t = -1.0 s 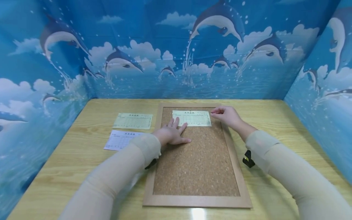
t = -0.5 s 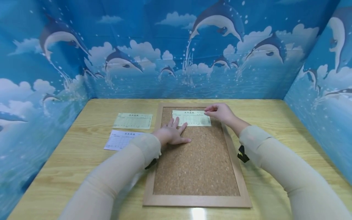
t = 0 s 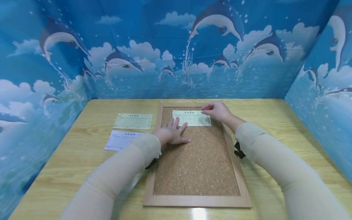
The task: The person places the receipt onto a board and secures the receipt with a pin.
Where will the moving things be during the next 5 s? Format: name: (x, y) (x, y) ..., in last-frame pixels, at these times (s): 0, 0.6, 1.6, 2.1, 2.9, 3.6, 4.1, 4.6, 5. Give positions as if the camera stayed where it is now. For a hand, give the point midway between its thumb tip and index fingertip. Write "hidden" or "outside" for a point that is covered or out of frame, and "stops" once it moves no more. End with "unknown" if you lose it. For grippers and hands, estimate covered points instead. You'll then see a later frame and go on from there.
metal push pin: (201, 111) (197, 111) (193, 108) (192, 110) (190, 110) (189, 111) (190, 111) hidden hidden
right hand: (202, 111) (197, 110) (193, 109) (192, 110) stops

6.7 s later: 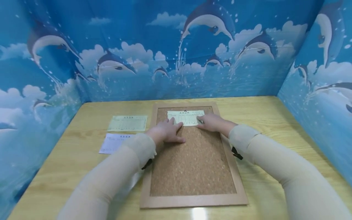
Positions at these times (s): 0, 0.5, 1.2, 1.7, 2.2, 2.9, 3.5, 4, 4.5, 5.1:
left hand: (184, 131) (183, 131) (179, 132) (175, 131) unknown
right hand: (196, 121) (197, 121) (195, 126) (191, 128) (184, 130) (177, 134) (172, 136) (168, 139) (163, 140) (162, 141)

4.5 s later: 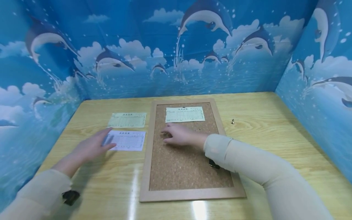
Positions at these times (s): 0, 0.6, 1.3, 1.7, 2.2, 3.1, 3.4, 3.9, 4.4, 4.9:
white paper receipt: (125, 141) (125, 141) (125, 141) (122, 142) (123, 143) (117, 140) (117, 138) (125, 139) (129, 138) (134, 137)
left hand: (113, 136) (106, 137) (106, 138) (105, 140) unknown
right hand: (161, 137) (161, 137) (142, 142) (140, 145) (140, 144) (143, 140) (145, 137) (147, 137) (151, 134) (154, 131)

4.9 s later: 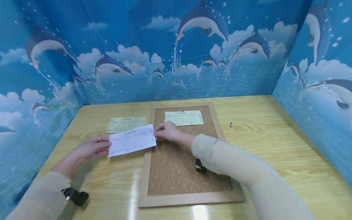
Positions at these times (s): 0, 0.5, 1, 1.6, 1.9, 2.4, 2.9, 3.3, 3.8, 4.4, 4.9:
white paper receipt: (132, 141) (137, 140) (143, 139) (150, 138) (154, 138) (161, 137) (168, 135) (174, 135) (181, 135) (184, 136) (185, 137)
left hand: (112, 143) (116, 142) (121, 139) (127, 138) (131, 137) (139, 135) (147, 134) (153, 134) (160, 133) (163, 135) (165, 135)
right hand: (153, 135) (158, 134) (164, 134) (170, 135) (175, 134) (181, 133) (189, 132) (195, 132) (201, 131) (204, 133) (204, 133)

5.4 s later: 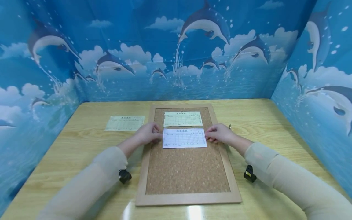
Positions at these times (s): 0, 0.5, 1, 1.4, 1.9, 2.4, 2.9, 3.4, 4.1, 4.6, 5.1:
left hand: (162, 134) (172, 140) (173, 142) (176, 146) unknown
right hand: (205, 135) (198, 136) (198, 139) (199, 139) (203, 139) (220, 133) (230, 132) (229, 131) stops

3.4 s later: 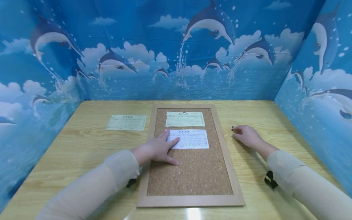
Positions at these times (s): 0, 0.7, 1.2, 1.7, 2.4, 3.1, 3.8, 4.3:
metal push pin: (232, 130) (231, 129) (231, 129) (231, 129) (229, 128) (226, 128) (218, 126) (212, 125)
right hand: (232, 132) (231, 130) (231, 130) (231, 130) (229, 129) (226, 129) (217, 127) (211, 127)

